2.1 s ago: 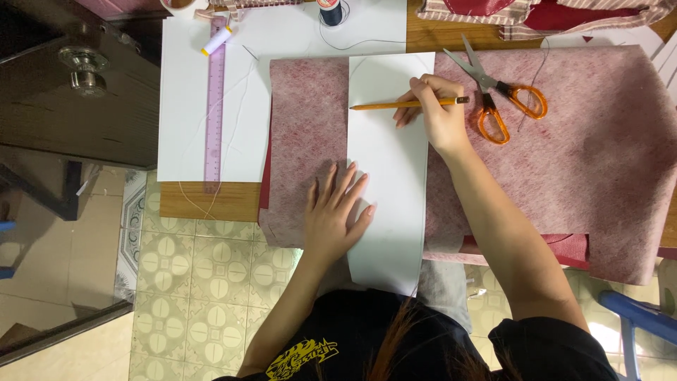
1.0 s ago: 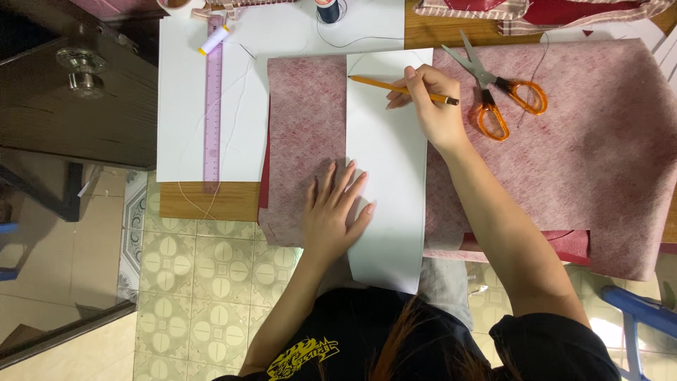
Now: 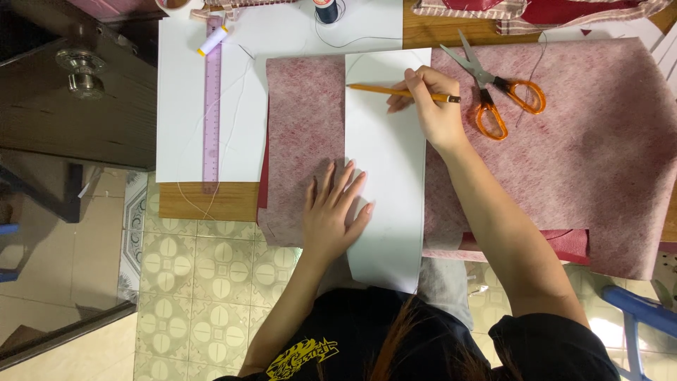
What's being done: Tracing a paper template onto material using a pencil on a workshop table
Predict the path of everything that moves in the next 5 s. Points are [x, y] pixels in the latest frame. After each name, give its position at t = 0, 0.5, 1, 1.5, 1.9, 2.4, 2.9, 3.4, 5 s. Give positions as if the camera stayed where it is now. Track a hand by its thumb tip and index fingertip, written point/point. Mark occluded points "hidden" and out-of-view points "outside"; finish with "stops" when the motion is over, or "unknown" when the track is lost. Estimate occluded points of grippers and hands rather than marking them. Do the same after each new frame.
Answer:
orange pencil: [403, 93] [405, 98] [406, 91] [402, 89] [406, 102] [459, 62] [516, 59] [506, 59] [445, 38]
right hand: [407, 72]/[395, 91] [406, 76]/[394, 97] [411, 68]/[397, 89] [404, 72]/[398, 92] [412, 71]/[393, 101] [473, 42]/[469, 63] [548, 19]/[521, 67] [531, 22]/[513, 72] [478, 23]/[464, 31]

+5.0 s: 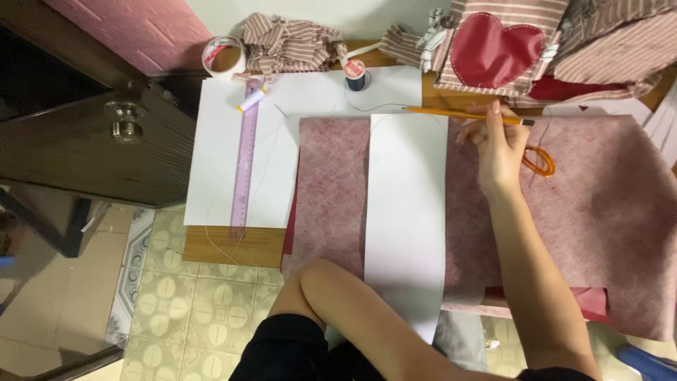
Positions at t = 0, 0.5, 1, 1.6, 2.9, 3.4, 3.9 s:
right hand: [498, 106]/[484, 111] [499, 109]/[481, 120] [497, 108]/[476, 121] [497, 109]/[474, 126] [498, 109]/[475, 125] [495, 110]/[480, 121] [497, 109]/[482, 119]

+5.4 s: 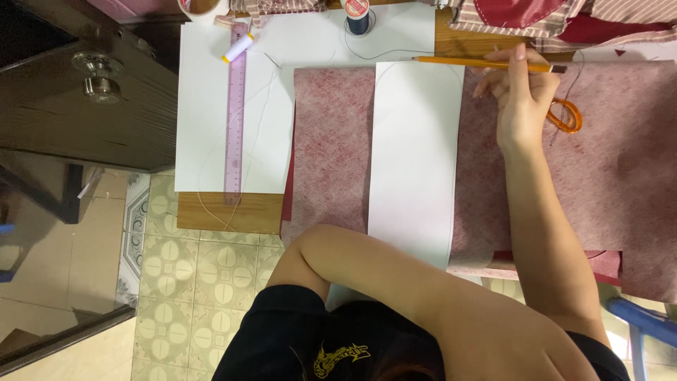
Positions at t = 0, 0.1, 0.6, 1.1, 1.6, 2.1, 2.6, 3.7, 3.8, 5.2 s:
orange pencil: [489, 64] [487, 64] [491, 66] [491, 65] [491, 60] [483, 69] [454, 83] [455, 80] [453, 80] [446, 85]
left hand: [548, 349]/[569, 352] [545, 318]/[565, 334] [599, 380]/[613, 357] [560, 330]/[537, 345] outside/[442, 344] [303, 62]/[303, 74] [358, 42]/[357, 59] [317, 22]/[330, 49] [343, 41]/[348, 50] [366, 57]/[361, 60]
right hand: [518, 49]/[493, 65] [517, 49]/[498, 62] [523, 52]/[501, 59] [522, 52]/[496, 62] [522, 46]/[505, 64] [513, 53]/[492, 61] [443, 81]/[455, 80] [449, 70]/[456, 76] [446, 74]/[454, 77] [435, 82]/[449, 81]

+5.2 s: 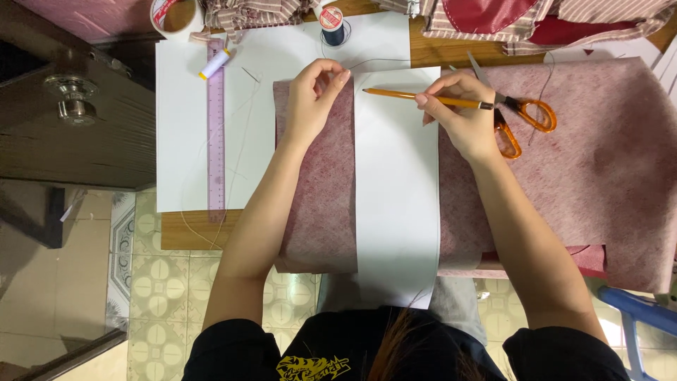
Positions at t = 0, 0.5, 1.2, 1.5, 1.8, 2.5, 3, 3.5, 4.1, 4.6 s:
orange pencil: [428, 98] [418, 101] [418, 105] [419, 107] [420, 107] [419, 104] [419, 103] [419, 103] [427, 99] [526, 84]
left hand: [348, 74]/[343, 77] [350, 80]/[351, 67] stops
right hand: [417, 96]/[430, 95] [440, 80]/[415, 99] [443, 80]/[415, 103] [442, 80]/[416, 108] [443, 79]/[416, 107] [441, 79]/[415, 104] [442, 78]/[416, 102] [441, 79]/[416, 102] [461, 72]/[434, 95] [531, 51]/[528, 81]

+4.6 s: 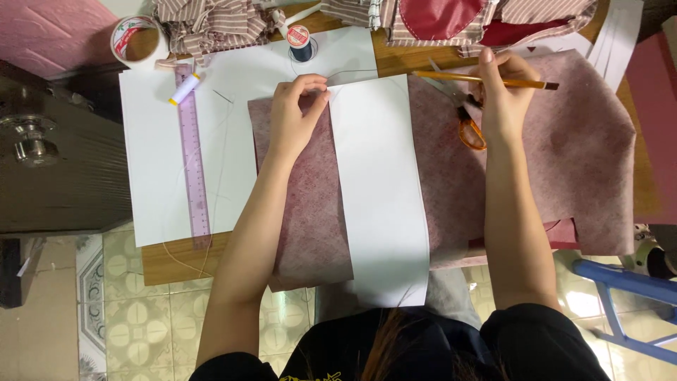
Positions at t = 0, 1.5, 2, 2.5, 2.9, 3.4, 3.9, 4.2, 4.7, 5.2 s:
orange pencil: [484, 79] [479, 87] [480, 89] [479, 90] [406, 108] [395, 104] [390, 111] stops
right hand: [485, 50]/[486, 77] [469, 61]/[474, 85] [470, 65]/[470, 87] [476, 64]/[470, 81] [406, 90]/[401, 98] [404, 92]/[393, 104] [397, 93]/[388, 107] [403, 91]/[391, 109] [403, 87]/[392, 115] [403, 87]/[390, 114]

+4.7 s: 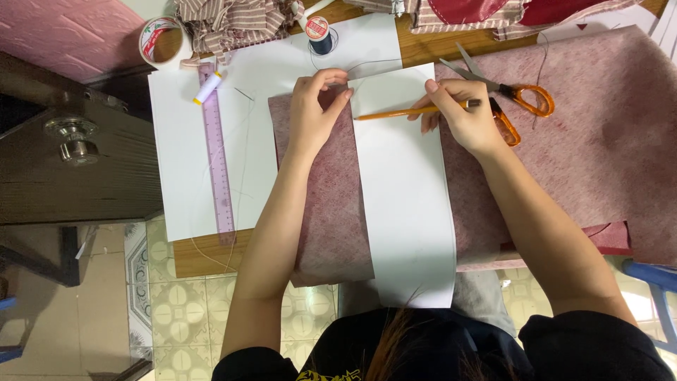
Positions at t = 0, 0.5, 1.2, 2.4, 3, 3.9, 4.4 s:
orange pencil: [417, 111] [417, 113] [418, 116] [428, 119] [517, 72] [500, 96] [506, 94]
left hand: [348, 92]/[346, 78] [348, 91]/[346, 77] [348, 92]/[346, 77] [350, 93]/[345, 79] [344, 93]/[342, 79] [374, 121]/[355, 73] [375, 115]/[356, 74]
right hand: [428, 82]/[415, 112] [427, 83]/[413, 112] [427, 85]/[414, 117] [450, 78]/[427, 114] [529, 34]/[493, 63] [480, 68]/[482, 93] [483, 66]/[491, 95]

